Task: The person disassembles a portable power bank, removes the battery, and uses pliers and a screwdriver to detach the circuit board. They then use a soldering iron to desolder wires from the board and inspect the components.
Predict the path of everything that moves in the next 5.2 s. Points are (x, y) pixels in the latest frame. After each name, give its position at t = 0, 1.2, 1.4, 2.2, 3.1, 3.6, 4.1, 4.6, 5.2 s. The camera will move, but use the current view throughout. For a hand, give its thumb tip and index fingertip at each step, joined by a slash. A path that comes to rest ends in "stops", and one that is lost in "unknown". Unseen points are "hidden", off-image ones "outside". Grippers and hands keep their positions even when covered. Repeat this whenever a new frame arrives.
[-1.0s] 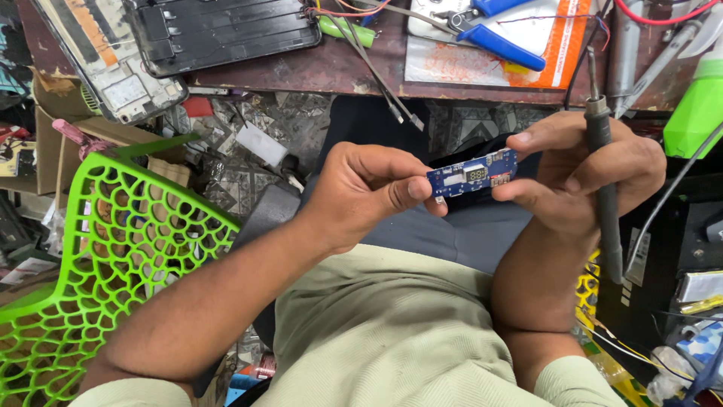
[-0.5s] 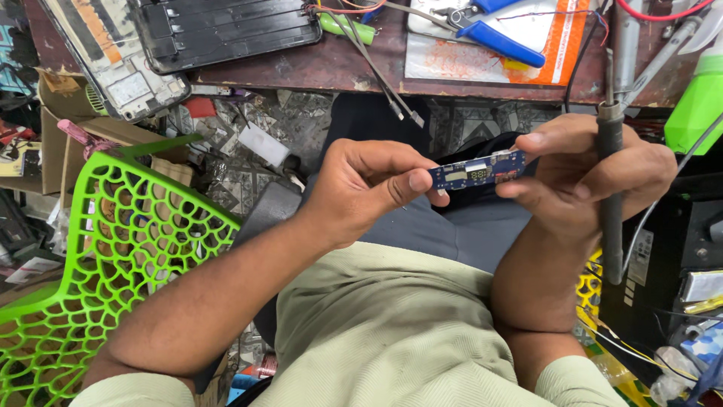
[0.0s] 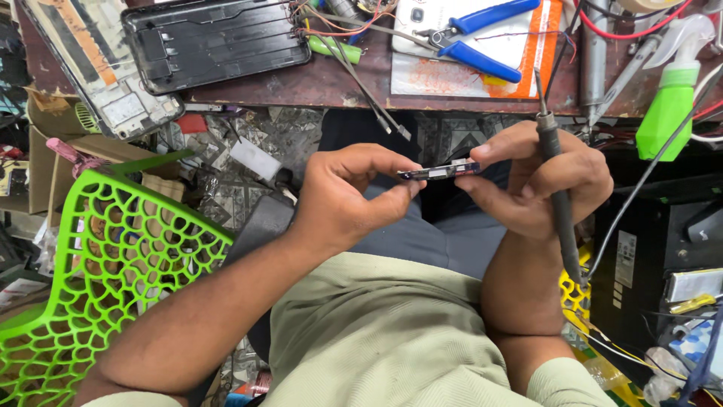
small blue circuit board: (441, 171) (454, 170) (455, 171) (463, 181) (465, 195) (461, 194) (452, 188) (443, 188) (444, 181)
soldering iron with dark grey handle: (557, 181) (572, 170) (573, 171) (575, 170) (580, 171) (578, 175) (564, 184) (557, 186) (550, 180)
left hand: (409, 191)/(417, 172) (404, 187)/(422, 183) (405, 189)/(416, 184) (435, 220)/(433, 197) (424, 227)/(439, 215) (440, 227)/(425, 200) (437, 223)/(415, 194) (426, 210)/(403, 200) (425, 199)/(408, 190)
right hand: (466, 186)/(536, 177) (484, 171)/(560, 147) (484, 172)/(557, 148) (499, 159)/(563, 160) (500, 181)/(574, 175) (498, 185)/(566, 179) (477, 200)/(548, 180) (476, 183)/(536, 177) (476, 178)/(533, 174)

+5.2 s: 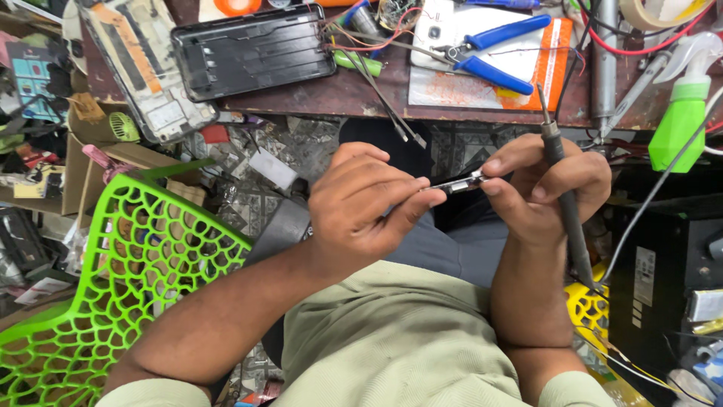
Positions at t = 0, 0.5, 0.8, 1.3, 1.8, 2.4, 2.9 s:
small blue circuit board: (459, 183) (421, 135) (420, 142) (447, 183) (489, 160) (636, 109) (594, 105)
soldering iron with dark grey handle: (561, 184) (627, 174) (650, 216) (528, 247) (566, 201) (650, 177) (639, 150)
left hand: (440, 198)/(425, 189) (396, 146)/(399, 150) (396, 157)/(399, 155) (414, 191)/(420, 182) (453, 195)/(454, 180) (574, 338)/(625, 335) unknown
right hand: (490, 182)/(545, 179) (606, 136)/(621, 140) (695, 188)/(677, 144) (440, 239)/(516, 233) (474, 189)/(556, 194) (587, 125)/(671, 130) (547, 131)/(630, 138)

